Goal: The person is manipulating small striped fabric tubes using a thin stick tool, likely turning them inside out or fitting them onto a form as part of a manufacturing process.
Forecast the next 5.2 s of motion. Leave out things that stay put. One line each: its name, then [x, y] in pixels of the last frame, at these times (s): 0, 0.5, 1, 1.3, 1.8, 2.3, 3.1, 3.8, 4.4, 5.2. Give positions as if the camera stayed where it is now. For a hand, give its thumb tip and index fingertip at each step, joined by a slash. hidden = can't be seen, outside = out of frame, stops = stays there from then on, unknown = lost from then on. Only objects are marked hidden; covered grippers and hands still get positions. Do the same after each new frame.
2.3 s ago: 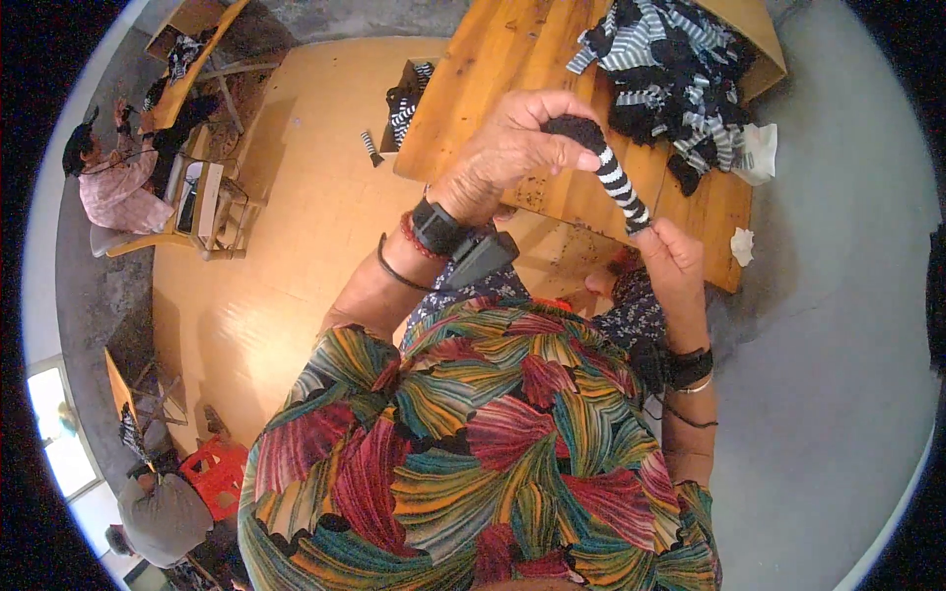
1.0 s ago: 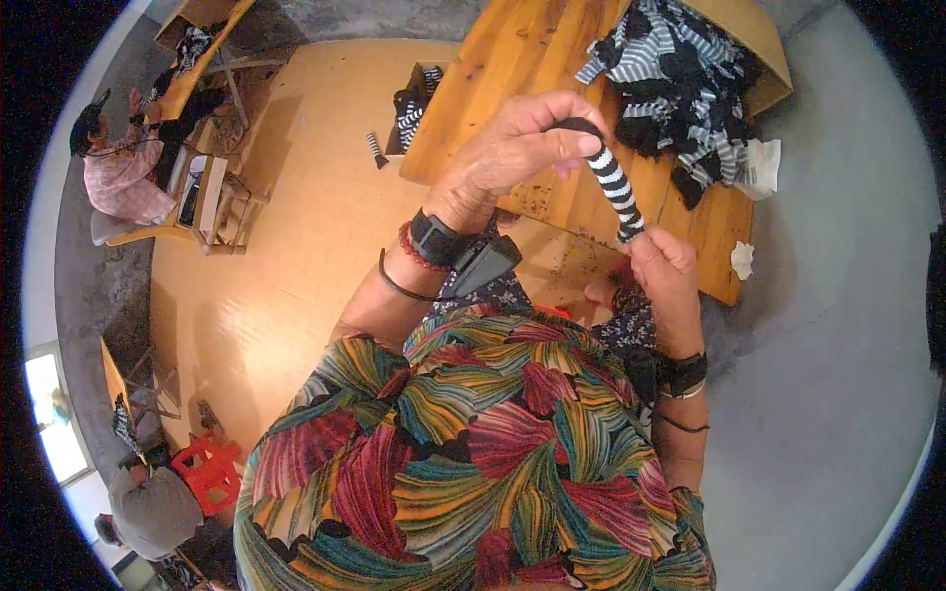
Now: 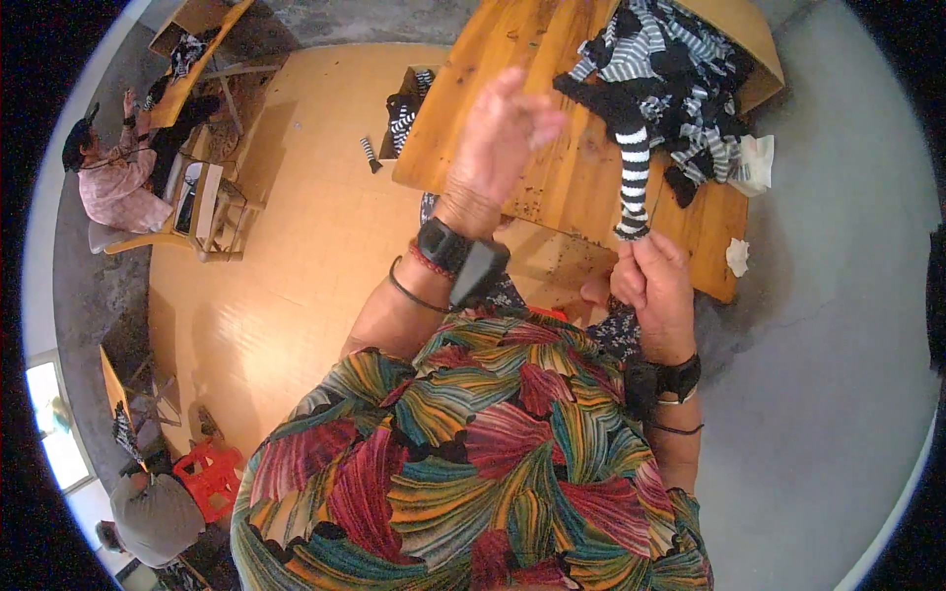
black-and-white striped fabric tube with black end: [633, 151] [590, 165] [576, 162] [569, 155] [573, 161] [583, 167] [599, 165] [617, 177] [598, 162] [621, 183]
left hand: [528, 115]/[551, 95] [548, 85]/[616, 111] [535, 90]/[605, 107] [517, 80]/[580, 90] [544, 91]/[587, 116] [574, 112]/[604, 148] [582, 121]/[609, 144] [610, 135]/[615, 128] [578, 114]/[592, 111] [602, 153]/[614, 150]
right hand: [639, 237]/[622, 256] [614, 243]/[602, 263] [608, 222]/[591, 247] [603, 234]/[592, 257] [608, 232]/[600, 256] [611, 231]/[600, 250] [611, 218]/[597, 238] [633, 243]/[621, 256] [605, 235]/[596, 247] [626, 242]/[614, 254]

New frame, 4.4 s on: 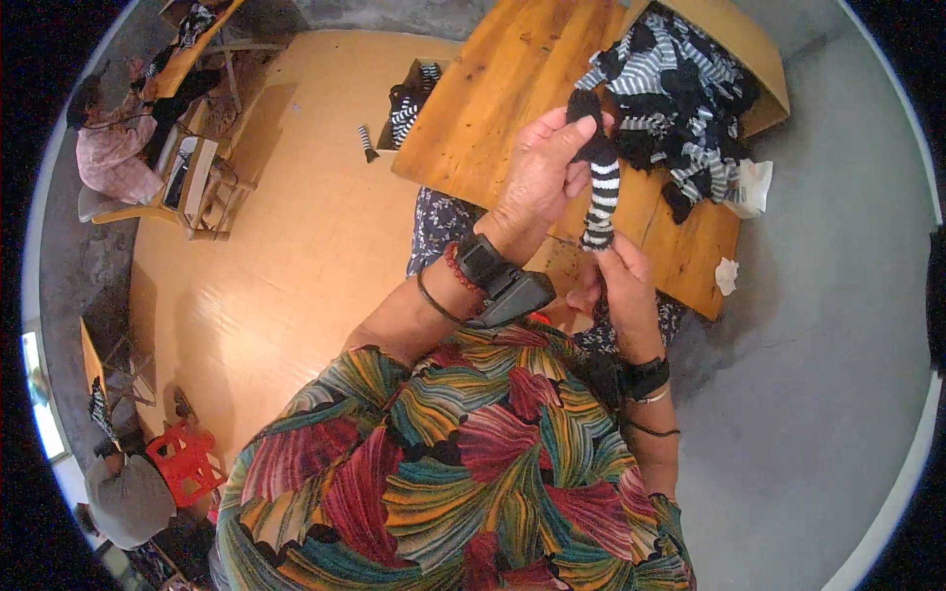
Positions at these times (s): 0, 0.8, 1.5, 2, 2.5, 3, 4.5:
black-and-white striped fabric tube with black end: [603, 171] [624, 195] [635, 194] [629, 197] [632, 193] [630, 192] [622, 193]
left hand: [589, 122]/[603, 121] [608, 164]/[619, 161] [636, 141]/[648, 150] [605, 122]/[625, 107] [640, 130]/[643, 141] [617, 134]/[629, 123] [597, 151]/[609, 151]
right hand: [602, 245]/[591, 256] [623, 253]/[609, 263] [617, 246]/[603, 251] [635, 251]/[620, 258] [625, 252]/[609, 258] [630, 252]/[616, 263] [627, 245]/[618, 258]

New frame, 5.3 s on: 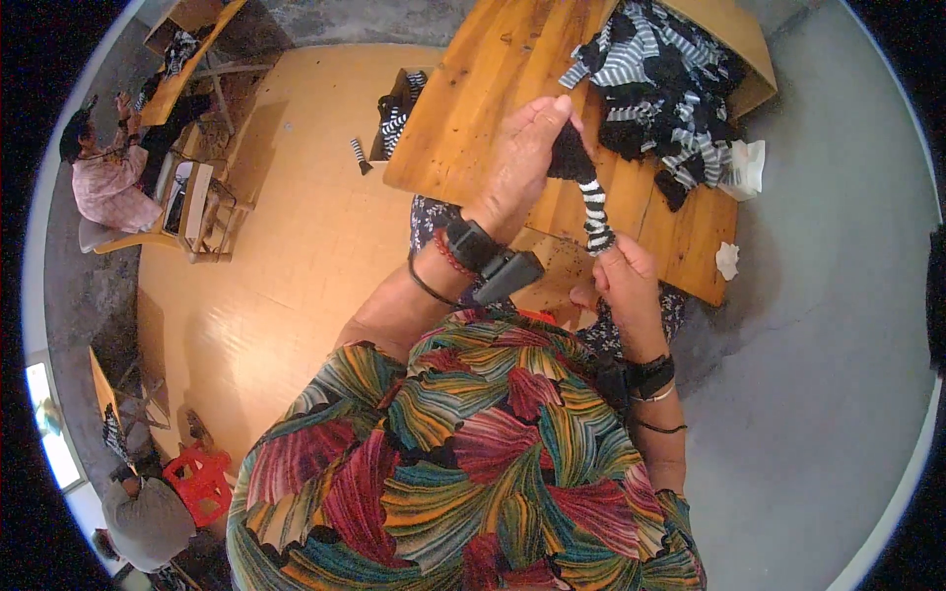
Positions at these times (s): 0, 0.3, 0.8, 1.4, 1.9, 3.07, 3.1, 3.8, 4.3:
black-and-white striped fabric tube with black end: [588, 183] [585, 188] [587, 178] [580, 153] [582, 188] [602, 187] [602, 186] [604, 170] [593, 208]
left hand: [559, 100]/[576, 124] [566, 114]/[576, 119] [573, 114]/[588, 115] [556, 96]/[574, 109] [571, 138]/[578, 148] [560, 125]/[568, 131] [559, 125]/[568, 132] [552, 106]/[565, 114] [574, 149]/[567, 155]
right hand: [602, 243]/[592, 256] [592, 243]/[581, 255] [598, 231]/[600, 244] [602, 230]/[599, 237] [597, 252]/[587, 269] [620, 260]/[609, 265] [621, 260]/[609, 265] [624, 246]/[612, 257] [646, 268]/[655, 283]

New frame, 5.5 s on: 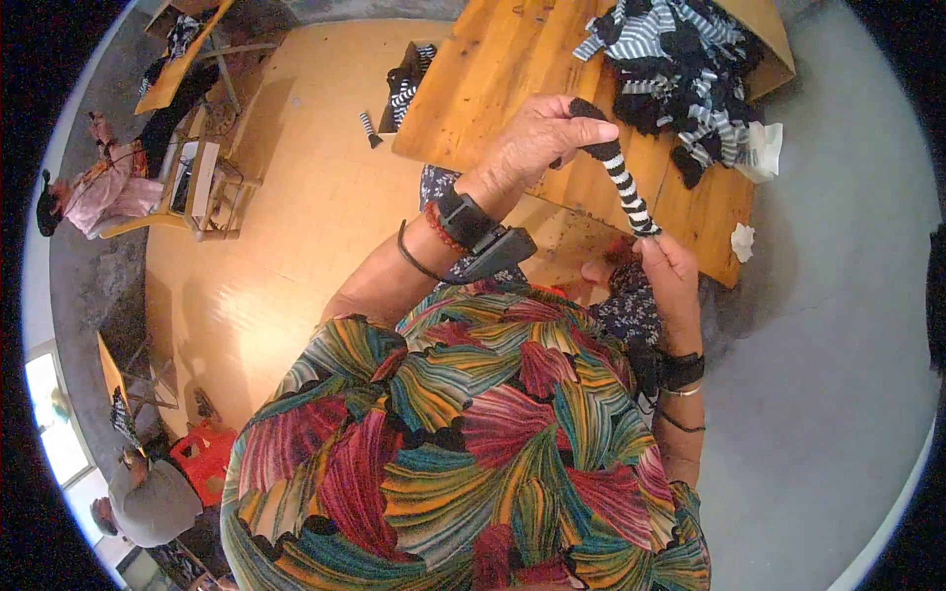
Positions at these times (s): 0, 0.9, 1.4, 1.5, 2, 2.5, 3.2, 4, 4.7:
black-and-white striped fabric tube with black end: [615, 165] [602, 153] [610, 153] [607, 150] [576, 156] [602, 199] [583, 196] [621, 232] [587, 211]
thin black stick with brass band: hidden hidden hidden [642, 229] [730, 202] [627, 169] [677, 184] [656, 181] [602, 140]
left hand: [613, 135]/[602, 140] [579, 95]/[584, 109] [605, 114]/[597, 126] [597, 113]/[585, 120] [574, 110]/[570, 120] [608, 149]/[604, 156] [605, 151]/[599, 156] [587, 190]/[594, 183] [583, 195]/[590, 196]
right hand: [646, 241]/[637, 251] [631, 227]/[623, 244] [644, 232]/[632, 249] [649, 241]/[640, 258] [697, 231]/[692, 235] [608, 225]/[603, 230] [648, 236]/[644, 232] [622, 227]/[616, 218] [588, 192]/[583, 188]

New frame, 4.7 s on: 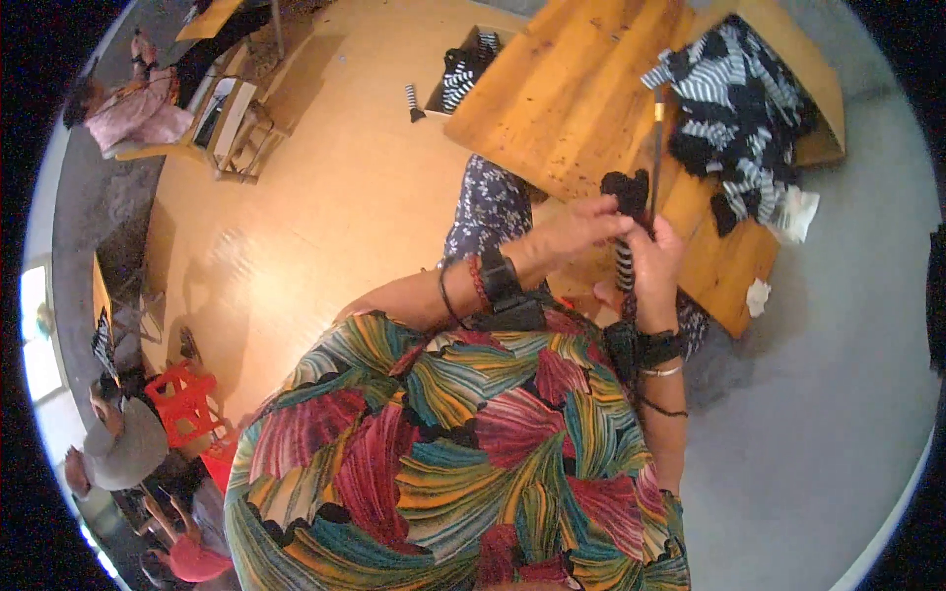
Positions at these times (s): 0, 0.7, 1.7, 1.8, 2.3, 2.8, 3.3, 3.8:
black-and-white striped fabric tube with black end: [627, 233] [507, 27] hidden hidden hidden hidden hidden hidden
thin black stick with brass band: [655, 170] [650, 163] [781, 224] [792, 217] [739, 208] [655, 208] [675, 190] [682, 191]
grey-striped fabric tube with black end: hidden hidden [771, 197] [771, 197] [724, 220] [642, 212] [656, 240] [655, 235]
left hand: [629, 218]/[632, 220] [507, 15]/[513, 25] [574, 182]/[576, 183] [569, 182]/[570, 182] [581, 190]/[583, 192] [638, 202]/[644, 206] [645, 233]/[646, 232] [642, 228]/[645, 234]
right hand: [631, 216]/[626, 211] [631, 216]/[628, 208] [752, 234]/[756, 233] [761, 222]/[769, 221] [720, 236]/[712, 240] [637, 249]/[633, 250] [660, 241]/[649, 239] [653, 241]/[647, 238]

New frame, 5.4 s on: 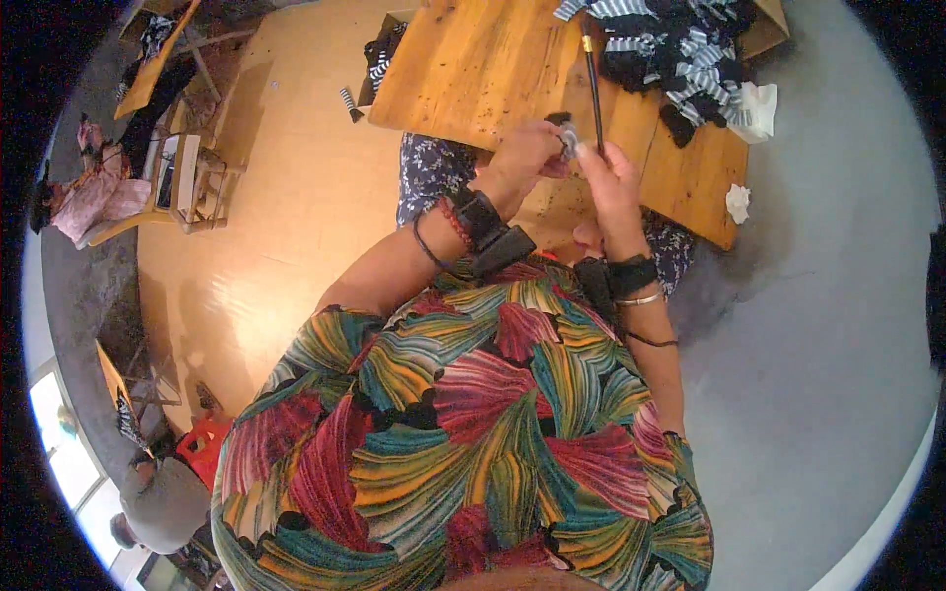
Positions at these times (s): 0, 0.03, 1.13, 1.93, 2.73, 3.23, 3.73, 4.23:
thin black stick with brass band: [596, 99] [593, 100] [594, 90] [616, 84] [607, 84] [597, 96] stops
grey-striped fabric tube with black end: [566, 136] [568, 137] [585, 148] [593, 127] [595, 144] [579, 154] [593, 127] [578, 132]
left hand: [563, 140]/[570, 140] [564, 140]/[570, 139] [586, 148]/[590, 148] [586, 138]/[592, 135] [587, 143]/[593, 144] [570, 148]/[565, 147] [574, 129]/[579, 132] [572, 160]/[576, 157]
right hand: [578, 149]/[581, 158] [575, 150]/[580, 156] [596, 151]/[591, 149] [592, 146]/[602, 147] [598, 141]/[590, 139] [591, 157]/[596, 167] [592, 152]/[590, 156] [594, 162]/[587, 164]

